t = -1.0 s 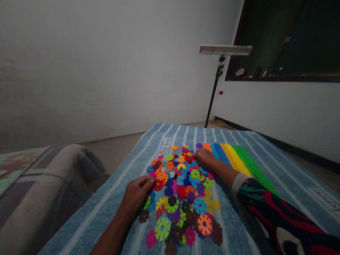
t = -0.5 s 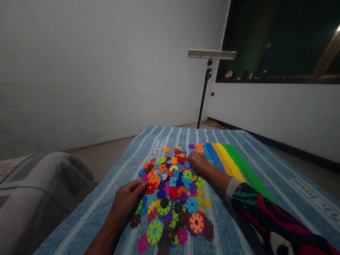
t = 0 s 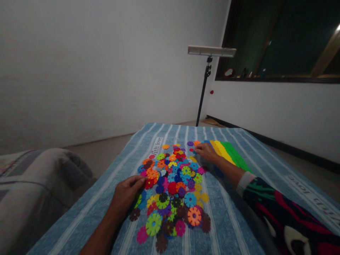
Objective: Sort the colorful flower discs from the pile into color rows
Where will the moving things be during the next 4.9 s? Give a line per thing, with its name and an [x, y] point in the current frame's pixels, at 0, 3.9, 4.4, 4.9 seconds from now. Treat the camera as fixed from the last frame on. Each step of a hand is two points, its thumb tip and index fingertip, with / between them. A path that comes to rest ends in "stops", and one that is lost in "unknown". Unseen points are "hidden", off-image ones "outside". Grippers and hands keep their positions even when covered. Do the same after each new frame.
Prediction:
small yellow flower disc: hidden [211, 159] [219, 166] [228, 174]
right hand: [192, 153]/[194, 152] [208, 158]/[208, 155] unknown

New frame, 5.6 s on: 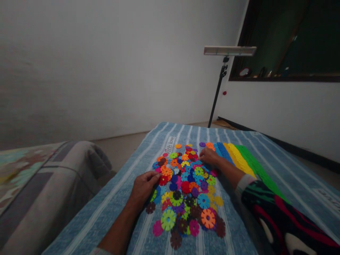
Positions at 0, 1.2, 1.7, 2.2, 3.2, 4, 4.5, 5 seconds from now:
small yellow flower disc: hidden [230, 164] [242, 176] [243, 178] hidden hidden hidden hidden
small yellow flower disc: [190, 146] [190, 146] [190, 146] [190, 146] hidden [230, 164] [244, 178] [245, 181]
right hand: [197, 159]/[198, 156] [226, 161]/[230, 161] [239, 174]/[240, 172] [241, 169]/[240, 169] unknown

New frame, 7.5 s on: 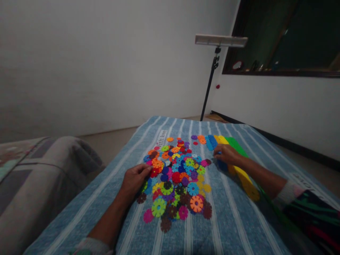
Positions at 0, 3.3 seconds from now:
right hand: [216, 157]/[213, 157] [199, 165]/[197, 167]

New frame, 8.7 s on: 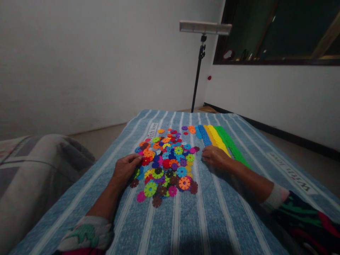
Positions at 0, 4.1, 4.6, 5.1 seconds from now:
right hand: [204, 159]/[205, 162] [214, 153]/[216, 153] [221, 150]/[215, 149] [216, 158]/[214, 162]

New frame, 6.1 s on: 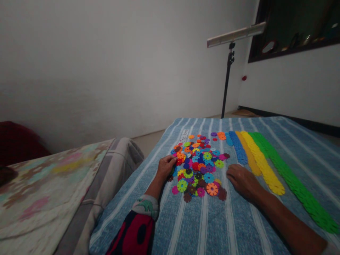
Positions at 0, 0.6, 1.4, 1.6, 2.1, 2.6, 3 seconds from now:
large orange flower disc: [212, 189] [212, 189] [212, 184] [209, 182] hidden hidden hidden
left hand: [177, 159]/[177, 162] [182, 161]/[183, 161] [209, 181]/[211, 178] [205, 177]/[208, 174] [208, 182]/[210, 179] [215, 188]/[217, 183] [214, 186]/[217, 184]
right hand: [228, 175]/[229, 180] [228, 174]/[228, 178] [229, 173]/[228, 177] [229, 173]/[228, 177] [220, 181]/[217, 180] [217, 181]/[216, 181] [225, 173]/[224, 176]

